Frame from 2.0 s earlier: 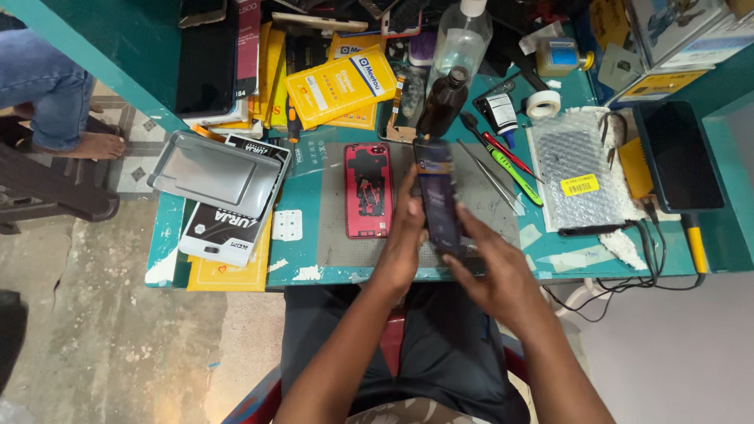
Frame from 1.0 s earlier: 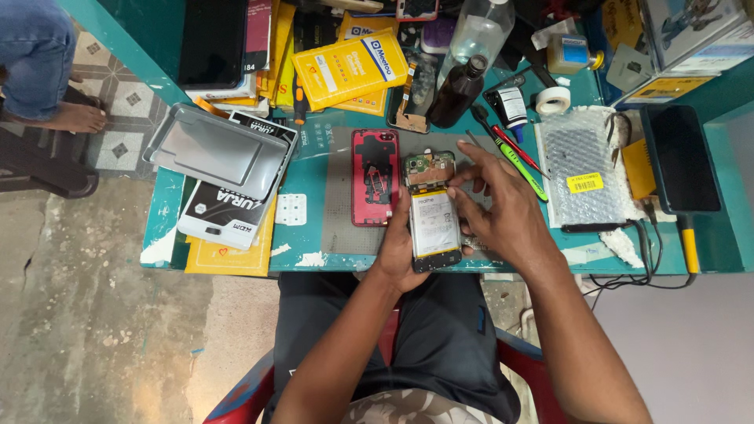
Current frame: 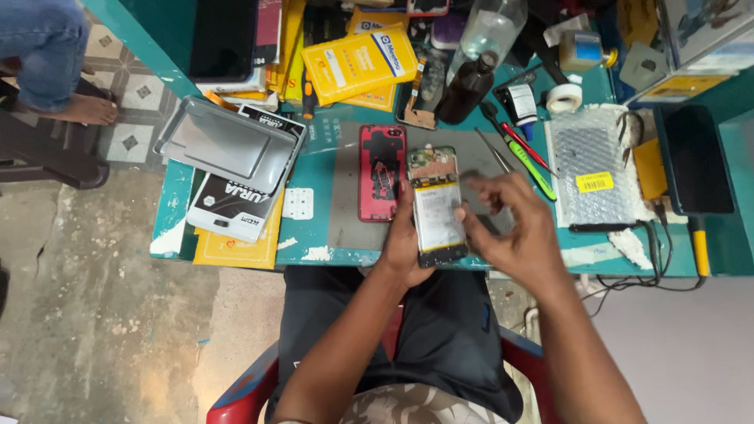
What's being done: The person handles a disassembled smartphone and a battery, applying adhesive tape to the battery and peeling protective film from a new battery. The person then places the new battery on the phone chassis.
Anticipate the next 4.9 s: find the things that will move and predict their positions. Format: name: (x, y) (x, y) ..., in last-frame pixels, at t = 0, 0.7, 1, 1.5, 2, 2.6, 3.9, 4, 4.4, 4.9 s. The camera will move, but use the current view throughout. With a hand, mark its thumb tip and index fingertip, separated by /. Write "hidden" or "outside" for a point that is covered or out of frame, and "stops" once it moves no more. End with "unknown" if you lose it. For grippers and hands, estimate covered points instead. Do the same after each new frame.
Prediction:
phone chassis with circuit board: (437, 206) (462, 196) (441, 192) (440, 191) (444, 195) (413, 198) (443, 209) (443, 210) (442, 211) (434, 209)
silver phone battery with yellow edges: (438, 217) (451, 206) (457, 201) (457, 198) (467, 164) (504, 164) stops
left hand: (399, 180)/(453, 190) (473, 185)/(463, 147) (412, 165)/(460, 191) (413, 163)/(457, 188) (474, 175)/(442, 140) (372, 176)/(432, 163) (419, 198)/(443, 194) (418, 200)/(444, 196) (420, 200)/(458, 206) (403, 196)/(444, 196)
right hand: (463, 215)/(471, 186) (462, 235)/(470, 197) (452, 241)/(453, 228) (446, 250)/(443, 243) (456, 223)/(470, 178) (499, 187)/(492, 166) (442, 202)/(448, 191) (442, 203)/(450, 194) (442, 203)/(455, 196) (437, 211)/(440, 201)

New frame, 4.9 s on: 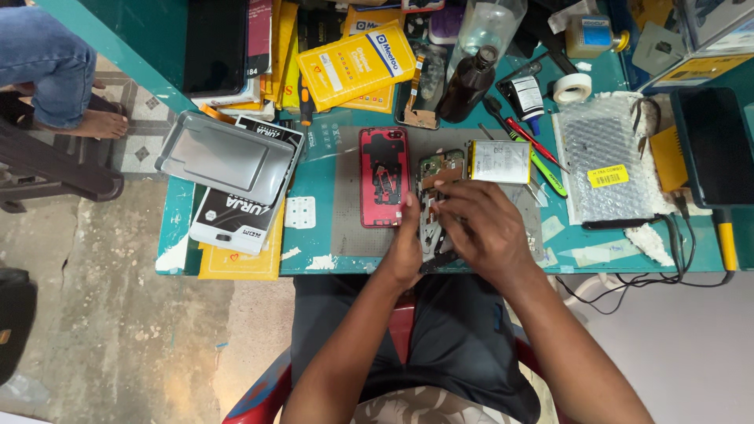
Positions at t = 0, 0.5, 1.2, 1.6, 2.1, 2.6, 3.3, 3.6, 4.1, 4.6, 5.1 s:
phone chassis with circuit board: (438, 208) (430, 201) (436, 198) (476, 196) (480, 181) (484, 174) (471, 183) (478, 184) (508, 174) (498, 179) (498, 179)
phone display panel with orange flex cable: hidden hidden (393, 187) (416, 204) (404, 203) (420, 203) (417, 203) (417, 205) (332, 238) (367, 244) (471, 190)
left hand: (407, 196)/(450, 194) (396, 189)/(452, 188) (410, 200)/(432, 181) (370, 196)/(420, 166) (402, 191)/(408, 159) (459, 226)/(425, 161) (460, 234)/(421, 165) (454, 235)/(419, 167) (322, 224)/(340, 189) (348, 220)/(382, 200) (360, 98)/(345, 21)
right hand: (440, 212)/(443, 202) (437, 237)/(462, 210) (425, 241)/(436, 211) (467, 212)/(479, 189) (475, 216)/(496, 192) (494, 219)/(501, 195) (463, 226)/(481, 191) (469, 230)/(517, 180) (492, 199)/(512, 172) (423, 260)/(420, 229) (475, 221)/(485, 195)

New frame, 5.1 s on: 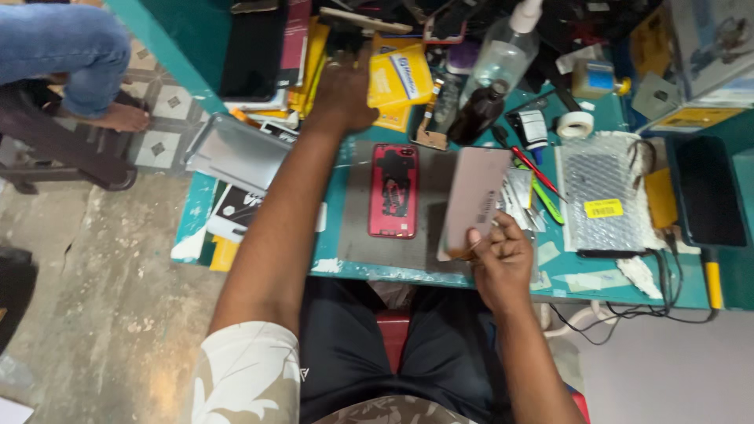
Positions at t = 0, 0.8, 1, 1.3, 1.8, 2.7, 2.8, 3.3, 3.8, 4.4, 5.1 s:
phone chassis with circuit board: (516, 194) (516, 194) (516, 194) (516, 194) (516, 194) (490, 197) (491, 197) (455, 208) stops
phone display panel with orange flex cable: (474, 204) (412, 153) (393, 132) (382, 69) (388, 79) stops
yellow Meetoo packet: (389, 78) (404, 155) (392, 135) (380, 73) (387, 81) stops
white tape roll: (575, 125) (575, 125) (575, 125) (575, 125) (575, 125) (575, 125) (575, 125) (575, 125) (569, 119) (475, 269) (463, 282)
left hand: (375, 109)/(368, 38) (409, 168)/(405, 150) (393, 142)/(382, 128) (375, 77)/(367, 62) (346, 56)/(333, 18) (413, 223)/(362, 176) (410, 223)/(360, 178) (405, 219)/(370, 191) (397, 224)/(381, 208) (481, 299)/(466, 251) (448, 284)/(451, 254)
right hand: (475, 234)/(486, 209) (433, 171)/(435, 159) (449, 179)/(447, 167) (451, 193)/(454, 184) (456, 198)/(456, 193) (471, 226)/(493, 219) (474, 229)/(503, 217) (447, 240)/(470, 225) (577, 117)/(577, 99) (497, 264)/(481, 244) (477, 303)/(479, 273)

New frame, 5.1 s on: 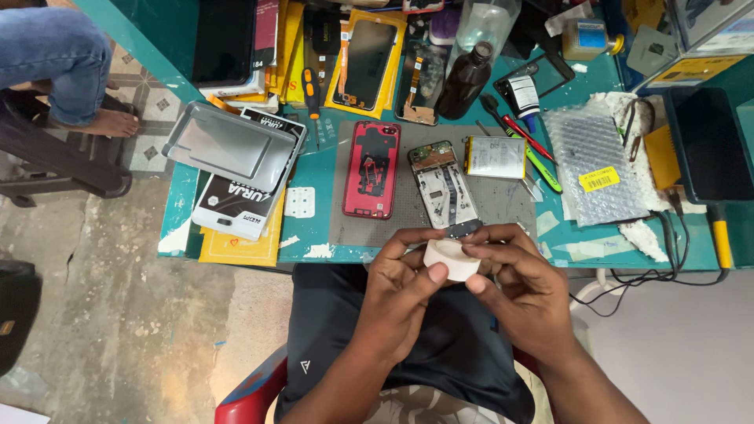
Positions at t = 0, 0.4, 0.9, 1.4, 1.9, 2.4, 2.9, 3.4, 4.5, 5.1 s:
white tape roll: (451, 259) (458, 270) (463, 278) (463, 286) (466, 293) (548, 323) (571, 325) (485, 313) (509, 275) (521, 280)
left hand: (440, 265)/(442, 235) (433, 261)/(444, 242) (428, 266)/(445, 254) (431, 272)/(457, 258) (464, 309)/(452, 270) (542, 370)/(519, 320) (583, 377)/(566, 323) (494, 356)/(468, 313) (490, 290)/(497, 271) (501, 308)/(498, 276)
right hand: (471, 284)/(470, 252) (465, 293)/(473, 255) (459, 305)/(477, 265) (457, 314)/(481, 273) (467, 318)/(483, 277) (552, 337)/(539, 294) (582, 324)/(538, 303) (479, 317)/(457, 291) (544, 260)/(494, 266) (545, 296)/(512, 277)

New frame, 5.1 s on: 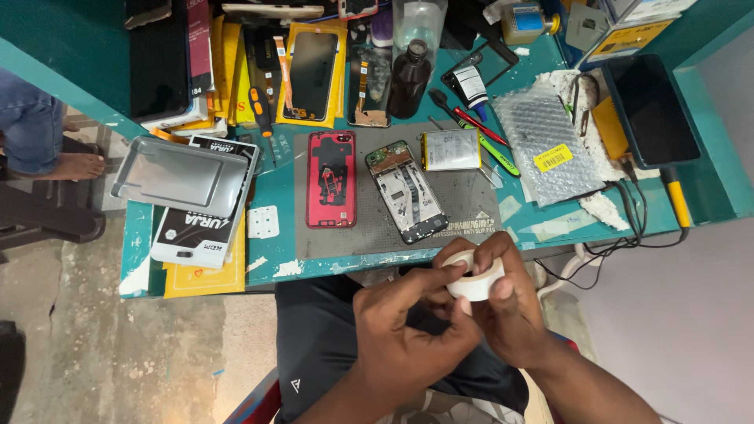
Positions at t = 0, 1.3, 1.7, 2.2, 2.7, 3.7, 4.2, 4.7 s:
white tape roll: (474, 276) (401, 306) (373, 304) (370, 300) (364, 291) (352, 291) (363, 284) (376, 277)
bubble wrap pouch with yellow label: (544, 146) (544, 146) (567, 132) (557, 129) (532, 133) stops
small metal razor blade: hidden hidden hidden hidden hidden hidden (414, 306) (434, 279)
left hand: (466, 304)/(458, 273) (402, 325)/(398, 314) (370, 314)/(387, 310) (356, 300)/(384, 291) (372, 304)/(385, 291) (378, 307)/(369, 306) (407, 299)/(375, 309) (426, 326)/(395, 265)
right hand: (506, 286)/(477, 269) (619, 148)/(615, 133) (603, 141)/(604, 144) (591, 141)/(592, 144) (591, 130)/(595, 116) (592, 124)/(590, 112) (429, 321)/(421, 306) (445, 298)/(439, 265)

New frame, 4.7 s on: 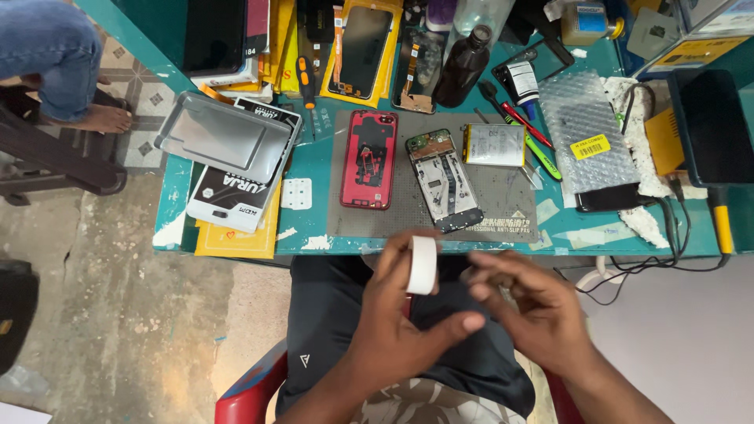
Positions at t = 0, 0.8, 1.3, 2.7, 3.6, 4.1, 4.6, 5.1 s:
white tape roll: (422, 265) (497, 306) (500, 296) (518, 287) (524, 284) (522, 286) stops
small metal razor blade: (471, 276) (530, 297) (532, 295) (537, 290) stops
left hand: (471, 319)/(441, 256) (501, 321)/(509, 316) (510, 310)/(506, 306) (542, 317)/(531, 289) (549, 317)/(534, 282) stops
right hand: (480, 296)/(478, 262) (548, 319)/(552, 306) (540, 318)/(548, 306) (541, 312)/(553, 297) (551, 309)/(559, 297) (545, 309)/(555, 295) (549, 306)/(549, 289) (551, 305)/(555, 288)

